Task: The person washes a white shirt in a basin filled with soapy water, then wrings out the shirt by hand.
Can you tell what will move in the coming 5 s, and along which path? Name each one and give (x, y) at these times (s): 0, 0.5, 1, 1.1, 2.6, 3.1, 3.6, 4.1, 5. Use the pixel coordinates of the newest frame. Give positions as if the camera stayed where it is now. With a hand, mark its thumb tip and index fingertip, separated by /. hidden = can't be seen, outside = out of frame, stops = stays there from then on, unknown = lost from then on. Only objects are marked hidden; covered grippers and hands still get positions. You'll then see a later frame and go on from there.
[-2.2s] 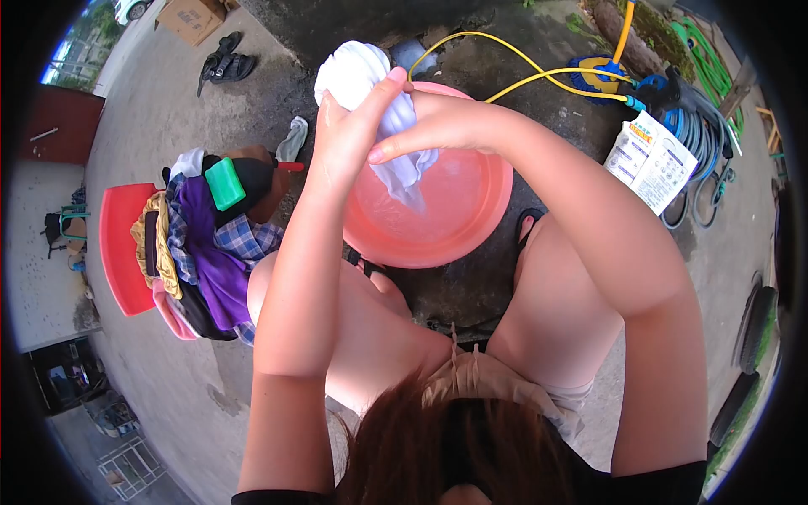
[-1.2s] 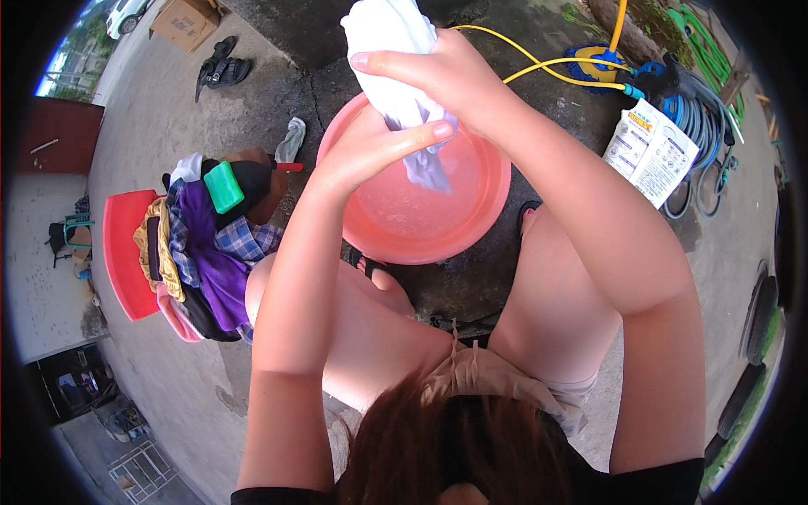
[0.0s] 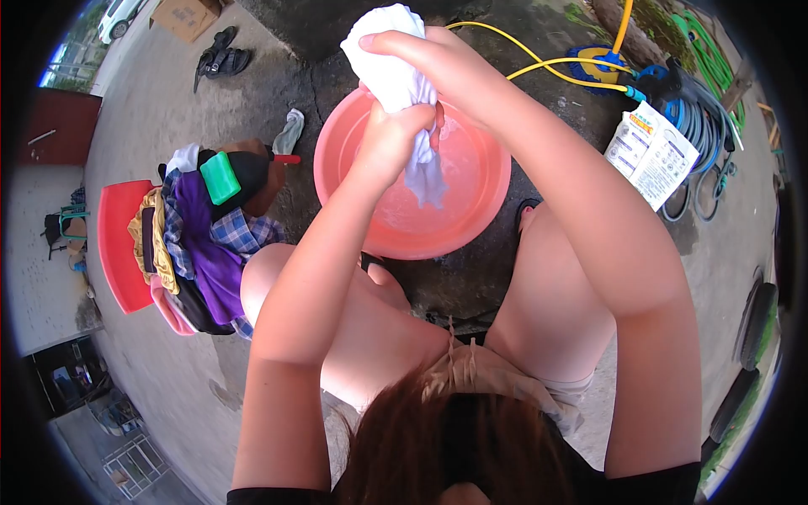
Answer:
white shirt: (404, 91) (365, 102) (345, 116) (347, 121) (315, 130) (359, 104) (327, 100) (313, 108) (320, 99)
left hand: (429, 116)/(437, 116) (364, 71)/(382, 74) (324, 52)/(343, 83) (321, 53)/(339, 86) (227, 87)/(252, 86) (314, 74)/(343, 61) (281, 72)/(296, 63) (281, 85)/(294, 74) (332, 68)/(340, 63)
right hand: (365, 54)/(370, 69) (373, 163)/(373, 128) (348, 150)/(350, 133) (345, 150)/(346, 134) (385, 86)/(371, 66) (374, 59)/(346, 36) (370, 95)/(358, 30) (357, 152)/(348, 46) (346, 152)/(349, 122)

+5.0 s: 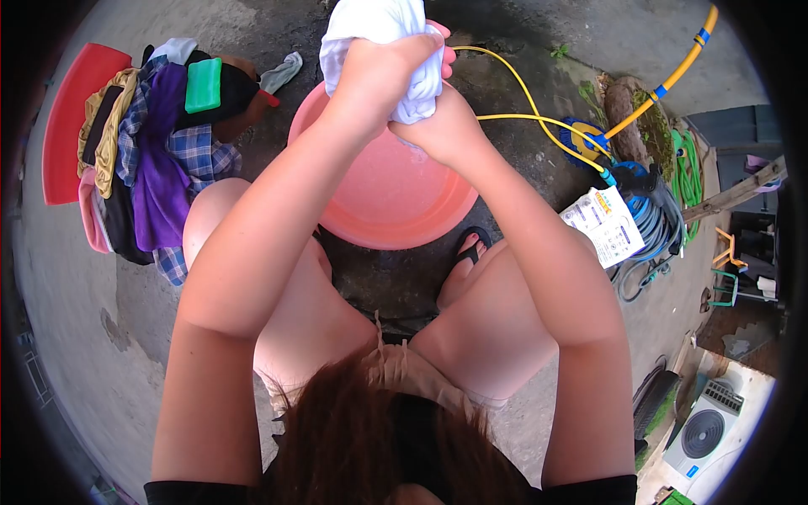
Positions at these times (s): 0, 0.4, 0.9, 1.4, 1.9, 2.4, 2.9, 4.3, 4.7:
white shirt: (394, 53) (400, 65) (415, 90) (380, 53) (387, 56) (419, 82) (404, 72) (522, 87) (481, 57)
left hand: (439, 36)/(440, 35) (440, 34)/(431, 44) (454, 56)/(468, 59) (395, 2)/outside (407, 9)/(402, 10) (447, 33)/(435, 54) (443, 29)/(431, 41) (469, 67)/(495, 191) (416, 13)/(499, 41)
right hand: (384, 115)/(394, 88) (381, 138)/(383, 121) (400, 160)/(385, 138) (387, 102)/(431, 39) (387, 115)/(406, 92) (415, 161)/(417, 156) (389, 165)/(396, 122) (553, 62)/(538, 43) (515, 86)/(499, 44)

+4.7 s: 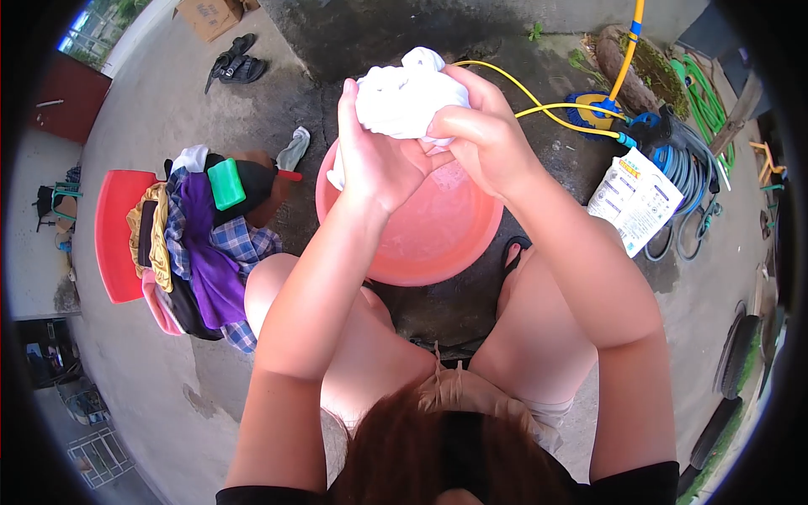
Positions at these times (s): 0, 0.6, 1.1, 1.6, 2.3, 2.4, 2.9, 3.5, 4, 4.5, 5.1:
white shirt: (404, 104) (306, 128) (370, 137) (379, 149) (413, 140) (424, 138) (410, 171) (437, 164) (429, 163) (413, 150) (400, 110)
left hand: (343, 88)/(422, 75) (332, 93)/(346, 82) (379, 135)/(398, 124) (388, 127)/(401, 115) (381, 115)/(416, 102) (392, 119)/(427, 105) (418, 182)/(440, 169) (407, 155)/(395, 124) (409, 160)/(398, 127) (380, 141)/(357, 98) (381, 129)/(409, 165)
right hand: (429, 122)/(408, 87) (377, 154)/(363, 82) (399, 205)/(394, 203) (393, 208)/(396, 193) (420, 146)/(425, 101) (425, 150)/(438, 102) (400, 121)/(398, 81) (421, 161)/(416, 145) (420, 158)/(408, 136) (417, 137)/(409, 126) (422, 106)/(412, 94)

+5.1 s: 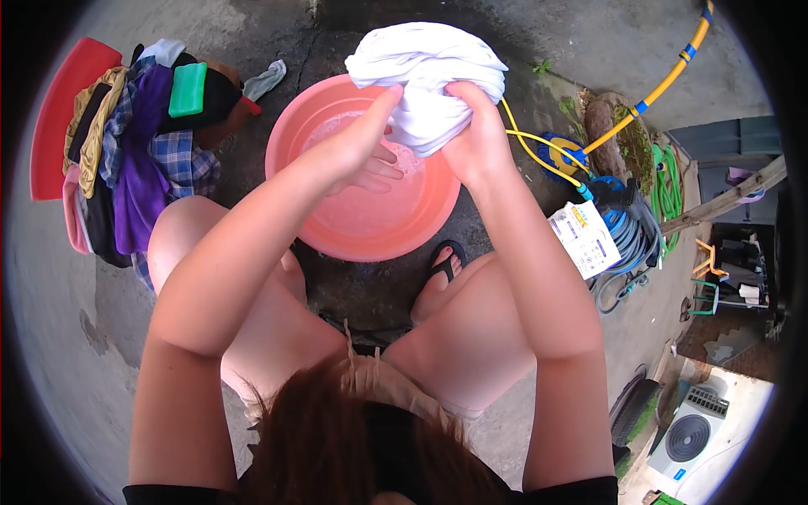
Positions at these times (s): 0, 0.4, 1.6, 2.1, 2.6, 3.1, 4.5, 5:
white shirt: (424, 78) (411, 80) (397, 99) (419, 74) (432, 74) (424, 101) (394, 96) (398, 102)
left hand: (400, 87)/(398, 135) (417, 79)/(425, 92) (456, 179)/(451, 171) (449, 181)/(453, 169) (452, 179)/(441, 179) (387, 16)/(430, 75) (391, 59)/(402, 69) (391, 56)/(406, 68)
right hand: (451, 84)/(442, 69) (441, 85)/(432, 72) (412, 100)/(413, 86) (444, 75)/(433, 70) (448, 76)/(439, 74) (422, 122)/(445, 88) (404, 123)/(414, 118) (439, 95)/(436, 104)

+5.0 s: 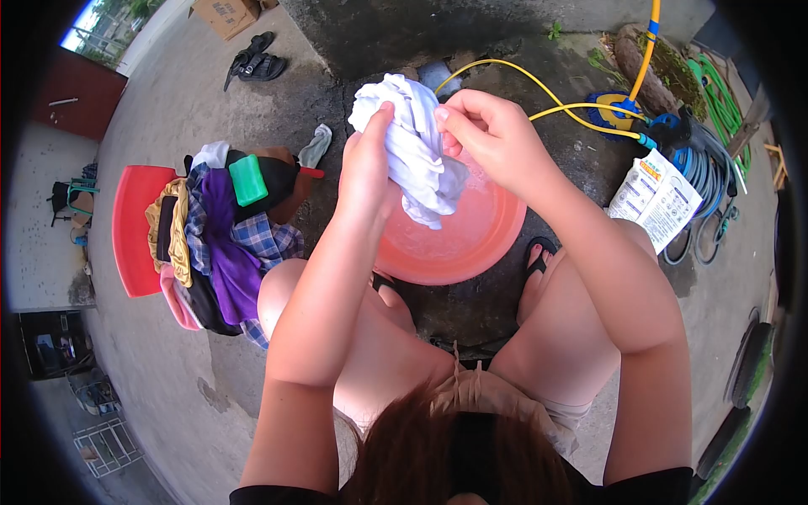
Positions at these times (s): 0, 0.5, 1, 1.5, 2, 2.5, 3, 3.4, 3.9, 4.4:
white shirt: (410, 141) (406, 119) (451, 108) (451, 97) (398, 108) (405, 118) (375, 119) (405, 132) (413, 104) (502, 121)
left hand: (386, 105)/(408, 107) (387, 106)/(401, 96) (348, 116)/(368, 92) (322, 108)/(346, 80) (281, 106)/(308, 69) (295, 105)/(323, 73) (307, 110)/(338, 81) (356, 136)/(393, 100) (333, 125)/(367, 87) (426, 147)/(413, 148)
right hand: (437, 123)/(440, 131) (431, 128)/(435, 110) (529, 59)/(506, 56) (538, 49)/(521, 47) (509, 100)/(498, 78) (501, 96)/(502, 87) (492, 125)/(482, 107) (430, 175)/(434, 96) (464, 123)/(452, 110) (506, 90)/(503, 62)

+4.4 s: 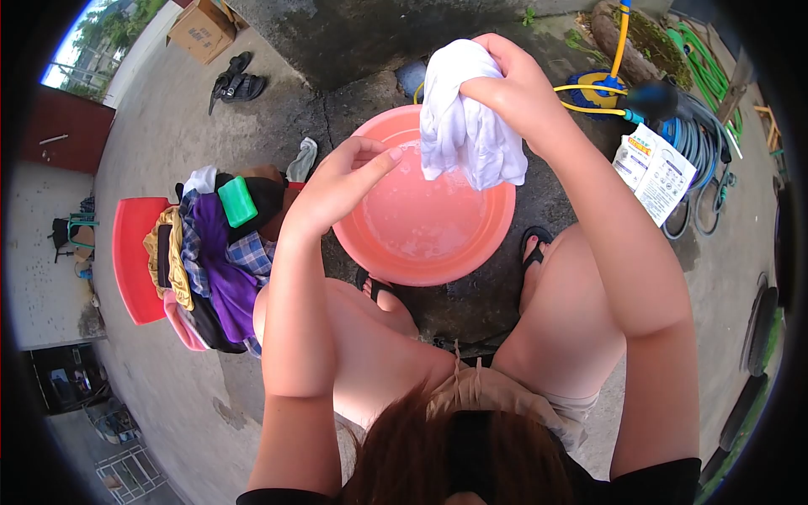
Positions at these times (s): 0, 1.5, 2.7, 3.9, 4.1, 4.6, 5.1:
white shirt: (465, 116) (306, 157) (370, 157) (356, 161) (342, 173) (345, 168) (345, 154)
left hand: (391, 153)/(384, 155) (298, 110)/(308, 103) (395, 147)/(415, 140) (368, 117)/(378, 118) (363, 122)/(375, 120) (371, 119)/(385, 113) (378, 129)/(385, 117)
right hand: (463, 85)/(459, 56) (386, 175)/(335, 113) (420, 216)/(426, 213) (409, 196)/(408, 141) (407, 194)/(364, 140) (406, 159)/(380, 110) (384, 185)/(383, 171)

